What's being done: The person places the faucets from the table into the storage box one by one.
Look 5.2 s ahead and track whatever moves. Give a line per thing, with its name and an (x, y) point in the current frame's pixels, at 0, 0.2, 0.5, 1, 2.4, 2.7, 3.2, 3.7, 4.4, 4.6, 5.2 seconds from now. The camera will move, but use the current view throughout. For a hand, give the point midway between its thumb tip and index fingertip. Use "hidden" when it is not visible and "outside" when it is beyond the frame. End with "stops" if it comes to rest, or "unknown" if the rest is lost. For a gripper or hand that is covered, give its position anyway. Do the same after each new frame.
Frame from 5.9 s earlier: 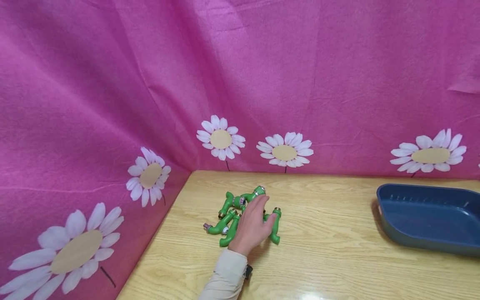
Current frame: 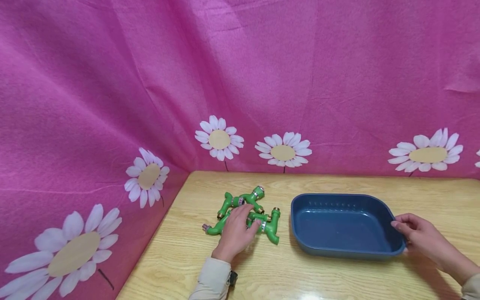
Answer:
dark blue plastic storage box: (347, 225) (343, 225) (337, 224) (328, 223) (316, 222) stops
right hand: (385, 220) (381, 220) (377, 219) (368, 218) (355, 212) stops

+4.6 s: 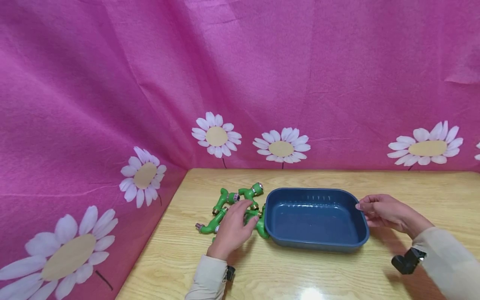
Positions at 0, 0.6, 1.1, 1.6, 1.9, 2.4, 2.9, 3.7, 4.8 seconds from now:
left hand: (257, 206) (258, 208) (259, 208) (257, 208) (252, 207) (250, 205) (243, 200) (229, 195) (227, 197)

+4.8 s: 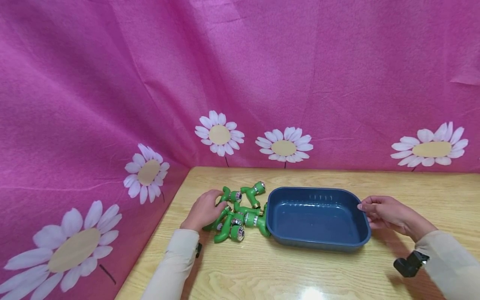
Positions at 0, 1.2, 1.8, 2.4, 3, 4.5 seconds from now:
green faucet: (229, 196) (228, 196) (219, 195) (221, 195) (215, 195) (212, 196)
left hand: (229, 196) (223, 202) (219, 202) (224, 195) stops

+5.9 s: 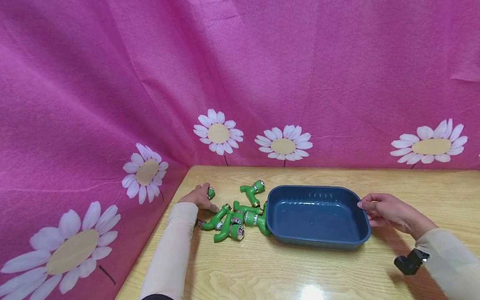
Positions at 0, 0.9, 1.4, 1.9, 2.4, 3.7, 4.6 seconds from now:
green faucet: (210, 194) (210, 193) (210, 193) (211, 194) (209, 194) (208, 193) (210, 183)

